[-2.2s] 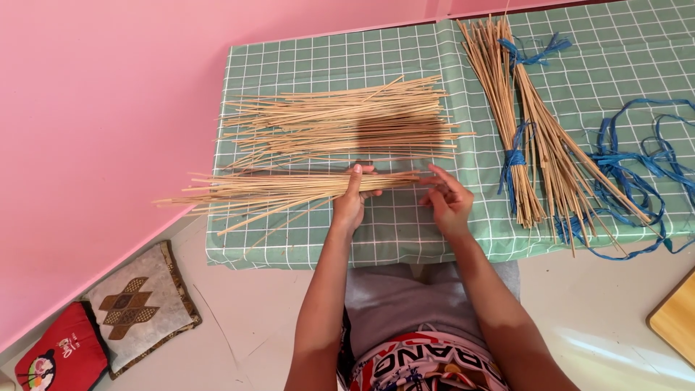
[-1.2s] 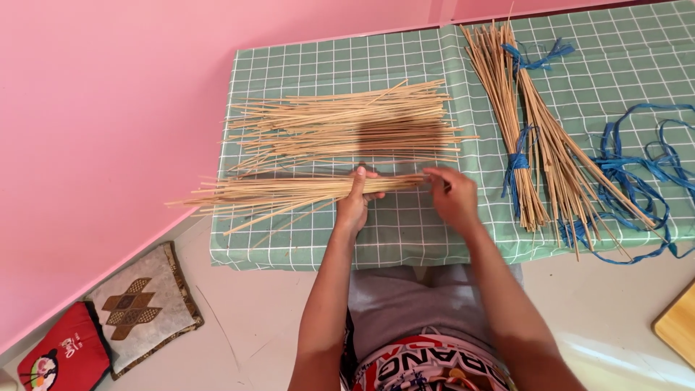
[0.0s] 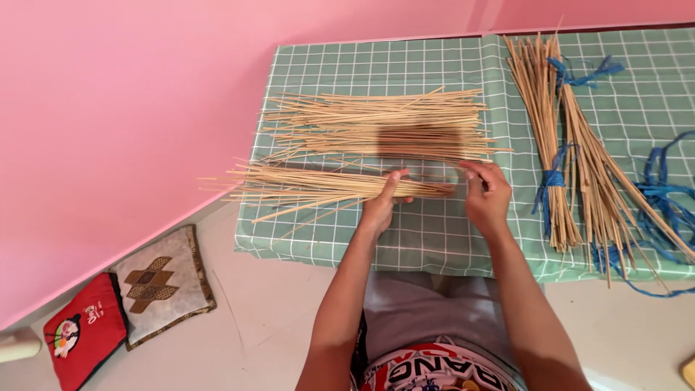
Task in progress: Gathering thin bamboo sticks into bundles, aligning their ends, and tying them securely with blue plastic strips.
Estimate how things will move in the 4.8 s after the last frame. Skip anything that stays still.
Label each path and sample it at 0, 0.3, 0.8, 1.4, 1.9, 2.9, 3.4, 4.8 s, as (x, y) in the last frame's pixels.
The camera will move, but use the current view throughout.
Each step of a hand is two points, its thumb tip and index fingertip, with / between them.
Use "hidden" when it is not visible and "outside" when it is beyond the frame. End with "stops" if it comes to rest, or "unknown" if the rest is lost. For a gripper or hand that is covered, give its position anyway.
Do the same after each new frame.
long bamboo stick: hidden hidden hidden hidden hidden hidden (375, 143) (416, 142)
left hand: (394, 173)/(402, 166) (396, 174)/(401, 165) (395, 175)/(401, 168) (391, 171)/(399, 168) (391, 172)/(401, 173) (389, 171)/(398, 181) (388, 172)/(397, 183) (386, 174)/(399, 168)
right hand: (468, 172)/(458, 164) (470, 179)/(462, 171) (462, 188)/(453, 180) (462, 196)/(500, 164) (430, 200)/(461, 166) (438, 184)/(444, 165) (478, 162)/(479, 159) (537, 170)/(536, 168)

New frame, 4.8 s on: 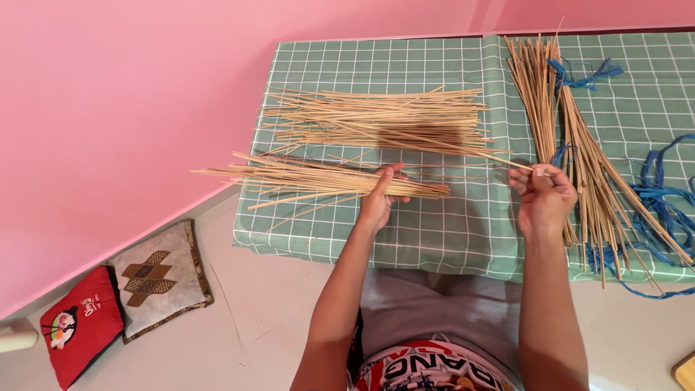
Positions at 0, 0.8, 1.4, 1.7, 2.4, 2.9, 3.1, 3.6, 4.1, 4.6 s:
long bamboo stick: (418, 139) (520, 140) (505, 135) (451, 141) (382, 136) (370, 137) (353, 170) (349, 169) hidden hidden
right hand: (538, 168)/(537, 166) (659, 175)/(686, 180) (632, 171)/(651, 178) (572, 162)/(593, 165) (504, 171)/(513, 171) (490, 172)/(498, 172) (468, 178)/(480, 178) (464, 190)/(517, 176) (457, 193)/(506, 170) (462, 179)/(468, 161)

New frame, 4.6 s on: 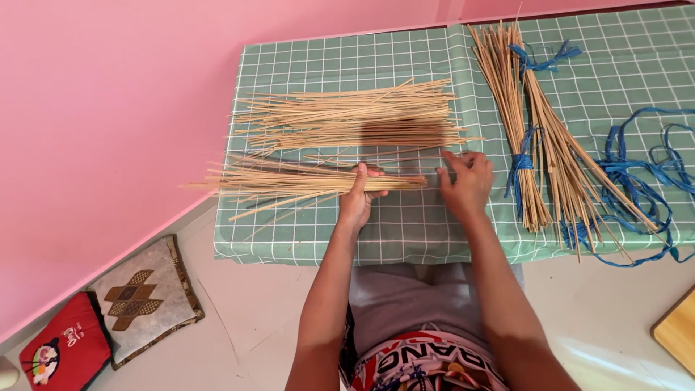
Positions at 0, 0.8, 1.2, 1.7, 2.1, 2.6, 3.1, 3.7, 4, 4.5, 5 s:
thin bamboo stick: (382, 156) (382, 127) (329, 172) hidden hidden hidden hidden hidden hidden hidden hidden
thin bamboo stick: hidden (418, 104) (418, 104) (418, 104) (418, 104) (385, 114) (323, 167) hidden hidden hidden hidden
left hand: (357, 165)/(372, 174) (364, 166)/(373, 157) (367, 167)/(376, 162) (363, 166)/(373, 162) (362, 168)/(374, 166) (363, 168)/(374, 168) (371, 167)/(375, 155) (363, 165)/(372, 160) stops
right hand: (437, 171)/(441, 153) (458, 166)/(456, 164) (416, 170)/(412, 168) (438, 186)/(467, 150) (455, 138)/(457, 123) (461, 134)/(459, 130) (423, 168)/(415, 169) (450, 173)/(487, 141) (444, 175)/(482, 149) (431, 186)/(475, 155) (424, 187)/(446, 153)

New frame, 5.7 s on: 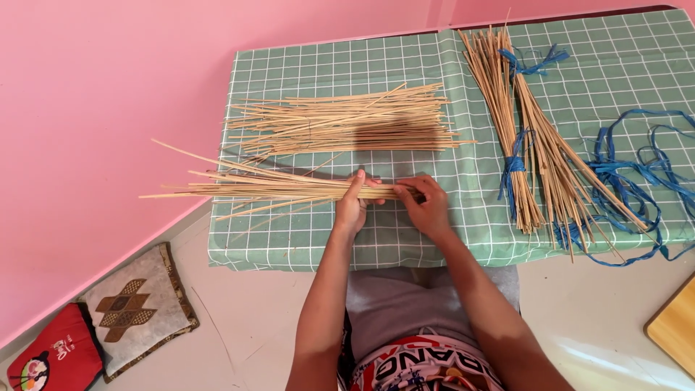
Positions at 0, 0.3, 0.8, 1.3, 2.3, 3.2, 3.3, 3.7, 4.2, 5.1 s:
bundle of thin bamboo sticks: (296, 189) (304, 189) (310, 190) (305, 194) stops
thin bamboo stick: (375, 147) (375, 147) (367, 146) (362, 158) (358, 174) hidden hidden hidden hidden hidden
left hand: (358, 171)/(373, 185) (360, 171)/(374, 183) (359, 171)/(374, 172) (356, 170)/(366, 161) (353, 169)/(361, 169) (355, 170)/(364, 170) (355, 171)/(363, 170) (356, 171)/(363, 170) stops
right hand: (393, 188)/(397, 182) (424, 149)/(431, 144) (442, 139)/(440, 137) (434, 164)/(428, 159) (448, 183)/(497, 156) (432, 188)/(459, 160) (431, 189)/(456, 159) (429, 189)/(477, 162) (431, 189)/(485, 163) (426, 192)/(446, 162)

